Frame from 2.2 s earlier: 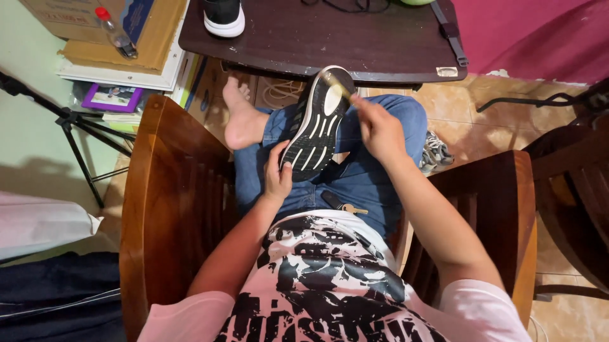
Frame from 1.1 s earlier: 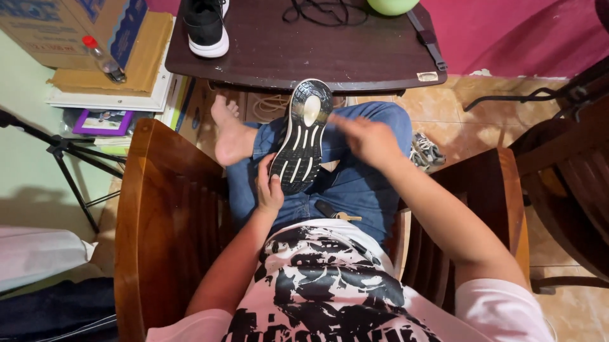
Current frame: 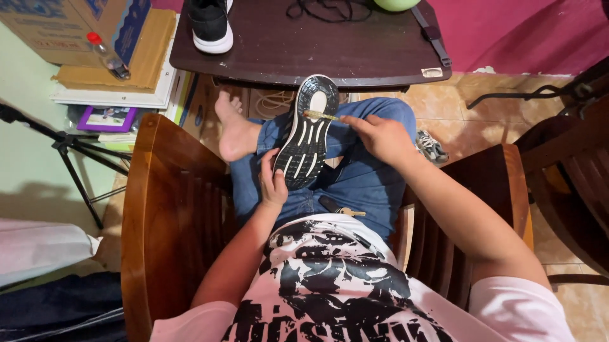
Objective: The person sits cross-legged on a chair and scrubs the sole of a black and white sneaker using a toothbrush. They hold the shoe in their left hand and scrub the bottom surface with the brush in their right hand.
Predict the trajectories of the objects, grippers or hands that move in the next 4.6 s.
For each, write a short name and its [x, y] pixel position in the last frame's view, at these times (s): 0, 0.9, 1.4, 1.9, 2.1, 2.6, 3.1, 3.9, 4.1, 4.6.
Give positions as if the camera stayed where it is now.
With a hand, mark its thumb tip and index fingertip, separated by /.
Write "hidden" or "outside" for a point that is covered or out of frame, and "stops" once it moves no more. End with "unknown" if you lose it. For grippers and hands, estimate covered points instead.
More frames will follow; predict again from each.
yellowish toothbrush: [334, 118] [344, 125] [326, 147] [337, 135] [351, 114] [345, 131] [348, 137] [341, 143] [331, 149] [343, 125]
right hand: [359, 131]/[343, 120] [360, 141]/[353, 126] [347, 159]/[336, 148] [352, 149]/[343, 137] [368, 135]/[361, 120] [365, 144]/[355, 131] [365, 148]/[356, 135] [361, 151]/[350, 140] [352, 155]/[340, 145] [363, 141]/[354, 129]

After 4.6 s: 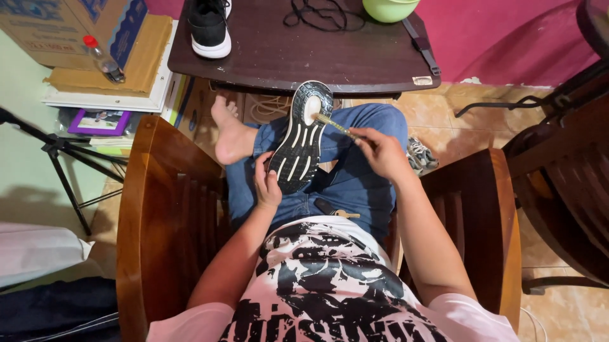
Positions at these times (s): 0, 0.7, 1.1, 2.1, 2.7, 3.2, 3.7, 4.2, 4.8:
yellowish toothbrush: [339, 128] [330, 135] [329, 131] [340, 99] [340, 140] [344, 141] [341, 138] [325, 139] [330, 132]
left hand: [272, 173]/[270, 153] [272, 172]/[270, 153] [271, 171]/[270, 152] [275, 173]/[273, 153] [276, 172]/[275, 153] [275, 172]/[275, 153] [272, 170]/[271, 152] [263, 141]/[262, 128] [269, 143]/[272, 130]
right hand: [359, 144]/[350, 132] [346, 151]/[339, 138] [339, 142]/[332, 130] [352, 121]/[352, 113] [357, 152]/[355, 144] [362, 153]/[360, 145] [360, 152]/[356, 143] [337, 159]/[334, 156] [339, 150]/[335, 151]

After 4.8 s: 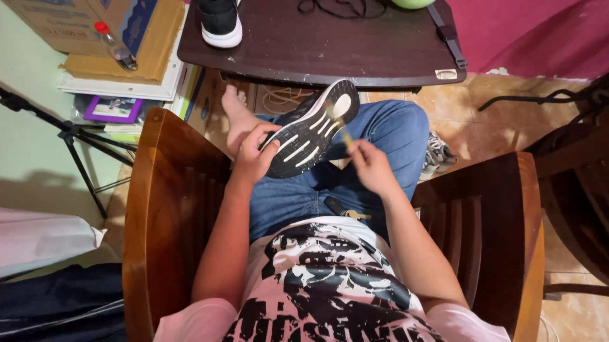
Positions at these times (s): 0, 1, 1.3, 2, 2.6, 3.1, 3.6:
yellowish toothbrush: [344, 131] [334, 136] [319, 144] [325, 144] [326, 141] [319, 138] [323, 136]
right hand: [352, 151]/[348, 151] [343, 152]/[339, 154] [333, 161]/[332, 165] [337, 163]/[334, 166] [341, 159]/[341, 164] [335, 157]/[335, 160] [337, 154]/[337, 160]

